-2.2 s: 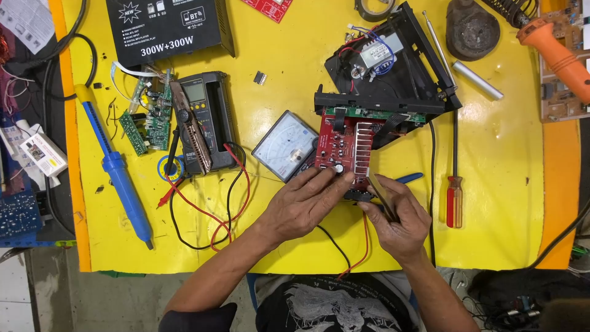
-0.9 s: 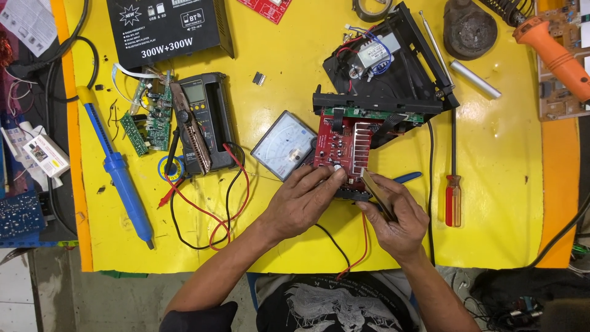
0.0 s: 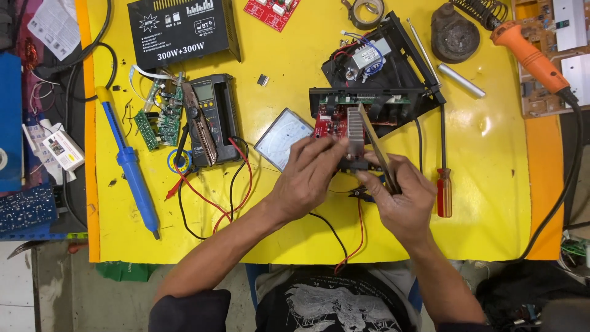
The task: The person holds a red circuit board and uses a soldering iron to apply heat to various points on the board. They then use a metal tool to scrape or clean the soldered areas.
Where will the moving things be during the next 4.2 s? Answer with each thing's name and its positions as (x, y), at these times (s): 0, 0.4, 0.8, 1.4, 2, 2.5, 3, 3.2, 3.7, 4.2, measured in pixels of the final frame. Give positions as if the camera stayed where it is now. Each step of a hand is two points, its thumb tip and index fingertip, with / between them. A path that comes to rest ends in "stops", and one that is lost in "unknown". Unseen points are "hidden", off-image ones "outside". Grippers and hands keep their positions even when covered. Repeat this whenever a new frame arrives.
orange soldering iron: (516, 45) (516, 45) (516, 45) (516, 45) (516, 45) (516, 45) (522, 44) (551, 73) (409, 125) (407, 128)
long flat metal tool: (378, 148) (452, 140) (421, 166) (421, 166) (421, 166) (421, 166) (421, 166) (421, 166) hidden hidden
thin solder wire: hidden hidden hidden (309, 183) (295, 99) (302, 87) (307, 91) (306, 97) stops
left hand: (339, 160)/(350, 139) (323, 94)/(325, 52) (305, 73)/(301, 46) (295, 94)/(298, 73) (298, 96)/(309, 79) (304, 89)/(308, 90) (300, 89)/(300, 91) (294, 91)/(292, 97) (290, 97)/(294, 97) (290, 100)/(294, 99)
right hand: (358, 170)/(369, 155) (435, 182)/(457, 158) (372, 197)/(376, 182) (335, 205)/(334, 195) (310, 92)/(308, 87) (305, 79)/(312, 83) (561, 51)/(582, 38) (568, 80)/(581, 81) (424, 130)/(419, 116) (420, 133)/(416, 121)

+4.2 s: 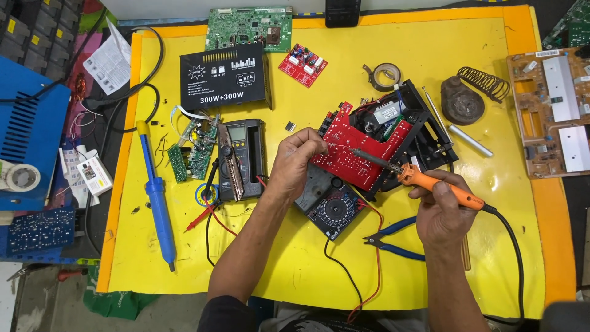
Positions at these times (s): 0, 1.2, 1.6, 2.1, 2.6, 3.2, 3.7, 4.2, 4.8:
orange soldering iron: (422, 180) (427, 184) (429, 182) (424, 182) (424, 183) (423, 183) (422, 183) (429, 191) (418, 197)
thin solder wire: (336, 147) (336, 150) (342, 156) (345, 158) (345, 158) (345, 159) (344, 159) (335, 158) (338, 154)
left hand: (324, 148)/(327, 147) (324, 150)/(329, 148) (332, 158)/(334, 160) (334, 160)/(337, 162) (333, 160)/(335, 161) (332, 160)/(336, 161) (333, 161)/(336, 161) (326, 157)/(317, 164) (332, 155)/(329, 160)
right hand: (439, 186)/(434, 174) (449, 189)/(444, 177) (454, 187)/(436, 180) (448, 183)/(429, 179) (447, 183)/(428, 181) (447, 183)/(428, 180) (447, 184)/(428, 181) (446, 195)/(441, 188) (423, 204)/(429, 196)

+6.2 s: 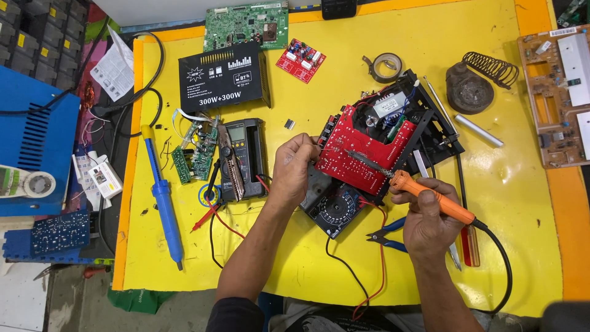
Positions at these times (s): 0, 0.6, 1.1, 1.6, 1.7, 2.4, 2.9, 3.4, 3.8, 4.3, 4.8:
right hand: (424, 192)/(421, 184) (416, 191)/(414, 182) (418, 190)/(415, 182) (418, 192)/(414, 182) (420, 191)/(415, 183) (423, 195)/(423, 184) (412, 194)/(415, 184) (412, 194)/(414, 182) (413, 194)/(416, 185) (409, 198)/(414, 190) (416, 201)/(422, 191)

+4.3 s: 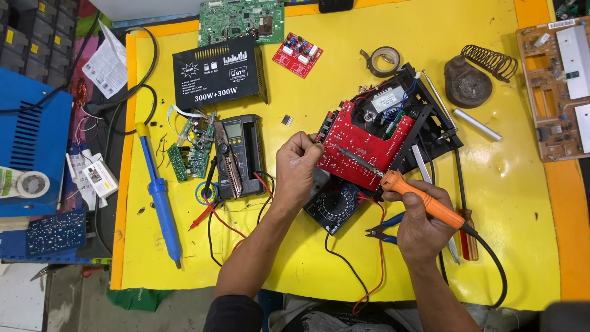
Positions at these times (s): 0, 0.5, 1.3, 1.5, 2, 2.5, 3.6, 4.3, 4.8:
orange soldering iron: (404, 188) (408, 192) (431, 141) (421, 141) (420, 143) (433, 149) (403, 158) (357, 141) (345, 132)
right hand: (408, 193)/(413, 185) (414, 196)/(420, 186) (452, 122)/(444, 135) (439, 122)/(433, 134) (432, 130)/(431, 136) (449, 138)/(446, 143) (392, 179)/(399, 161) (346, 160)/(350, 145) (338, 147)/(335, 136)

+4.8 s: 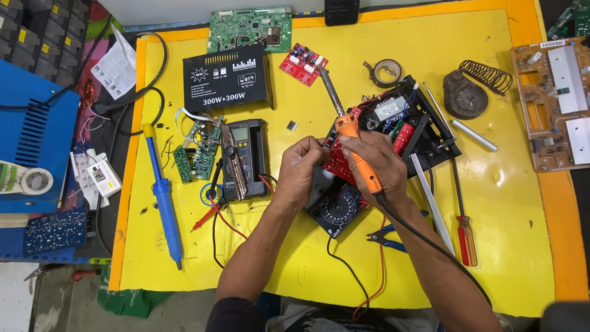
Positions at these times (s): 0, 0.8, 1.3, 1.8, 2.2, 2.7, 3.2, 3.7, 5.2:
orange soldering iron: (351, 136) (379, 132) (388, 136) (422, 167) (420, 167) (438, 139) (425, 136) (423, 138) (394, 147)
right hand: (344, 152)/(342, 140) (361, 153)/(373, 128) (373, 149)/(382, 130) (438, 161)/(427, 163) (436, 161)/(425, 164) (458, 124)/(451, 132) (438, 123)/(428, 130) (435, 124)/(425, 131) (373, 167)/(386, 148)

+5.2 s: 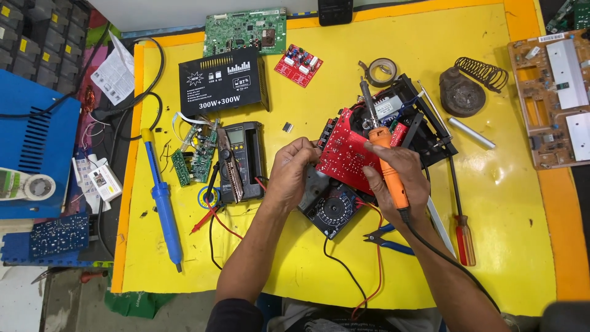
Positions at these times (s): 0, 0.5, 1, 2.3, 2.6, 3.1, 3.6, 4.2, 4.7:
orange soldering iron: (384, 148) (391, 156) (392, 160) (401, 180) (399, 181) (398, 187) (395, 189) stops
left hand: (318, 157)/(313, 162) (313, 154)/(308, 159) (315, 149)/(311, 154) (319, 147)/(317, 152) (316, 145)/(316, 150) (323, 149)/(319, 157) (326, 150)/(322, 159) stops
right hand: (364, 168)/(376, 149) (373, 176)/(382, 157) (377, 178)/(383, 159) (396, 184)/(403, 170) (395, 185)/(400, 173) (391, 189)/(398, 176) (393, 190)/(397, 179) (391, 188)/(395, 178) (390, 188)/(392, 179)

